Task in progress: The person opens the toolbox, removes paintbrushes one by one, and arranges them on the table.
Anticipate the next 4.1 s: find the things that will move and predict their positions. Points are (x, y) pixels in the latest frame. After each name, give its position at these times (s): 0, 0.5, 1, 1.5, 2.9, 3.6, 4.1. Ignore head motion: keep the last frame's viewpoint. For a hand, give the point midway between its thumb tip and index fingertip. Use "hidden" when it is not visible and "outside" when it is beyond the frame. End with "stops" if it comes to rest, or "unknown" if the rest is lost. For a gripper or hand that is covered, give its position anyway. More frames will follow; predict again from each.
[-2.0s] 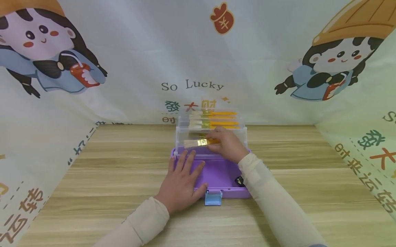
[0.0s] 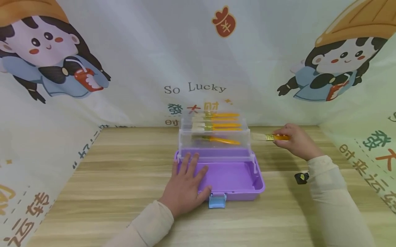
orange-handled paintbrush: (276, 138) (277, 145) (278, 147) stops
orange-handled paintbrush: (219, 140) (219, 140) (219, 140) (219, 140) (219, 140) (215, 144) (215, 149)
right hand: (263, 137) (265, 144) (266, 147) (265, 144) (202, 143) (204, 145) (205, 147)

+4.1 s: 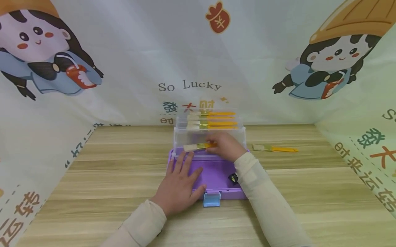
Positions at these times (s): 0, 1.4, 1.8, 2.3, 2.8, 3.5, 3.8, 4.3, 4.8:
orange-handled paintbrush: (207, 145) (208, 143) (207, 142) (214, 130) (242, 126) (273, 148) (276, 153) stops
right hand: (200, 145) (201, 143) (200, 142) (208, 132) (233, 127) (261, 148) (264, 153) stops

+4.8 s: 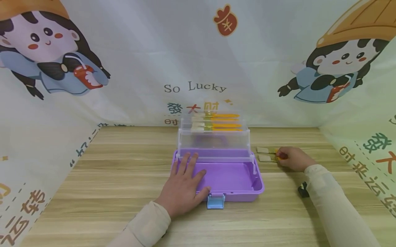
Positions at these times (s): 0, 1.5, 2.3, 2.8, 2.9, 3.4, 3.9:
right hand: (267, 158) (212, 128) (206, 131) stops

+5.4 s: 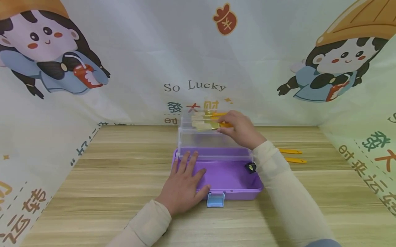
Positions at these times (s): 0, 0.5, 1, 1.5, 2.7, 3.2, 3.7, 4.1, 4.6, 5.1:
orange-handled paintbrush: (221, 125) (246, 131) (282, 148) (284, 161) (281, 166) (284, 169) stops
right hand: (212, 127) (236, 132) (268, 147) (269, 160) (267, 159) (235, 131) (209, 125) (205, 126) (204, 128) (204, 131)

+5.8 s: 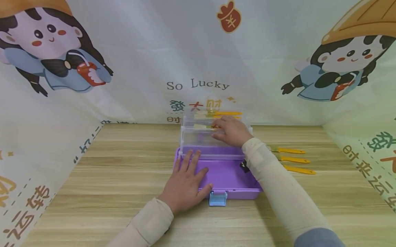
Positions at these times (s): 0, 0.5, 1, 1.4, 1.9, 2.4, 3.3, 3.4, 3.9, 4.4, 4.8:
orange-handled paintbrush: (218, 127) (217, 127) (218, 127) (218, 127) (218, 127) (219, 126) (220, 125) (221, 125) (230, 126) (252, 137) (277, 155)
right hand: (206, 130) (207, 131) (207, 131) (207, 131) (206, 128) (207, 127) (207, 127) (208, 127) (218, 128) (239, 138) (259, 153)

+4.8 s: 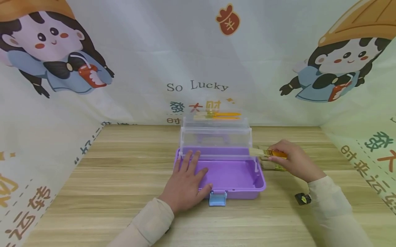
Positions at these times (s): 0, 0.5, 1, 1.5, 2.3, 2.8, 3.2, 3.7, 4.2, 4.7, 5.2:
orange-handled paintbrush: (274, 153) (292, 170) (292, 177) (303, 176) stops
right hand: (258, 153) (273, 170) (272, 177) (269, 165) (217, 117) (208, 118) stops

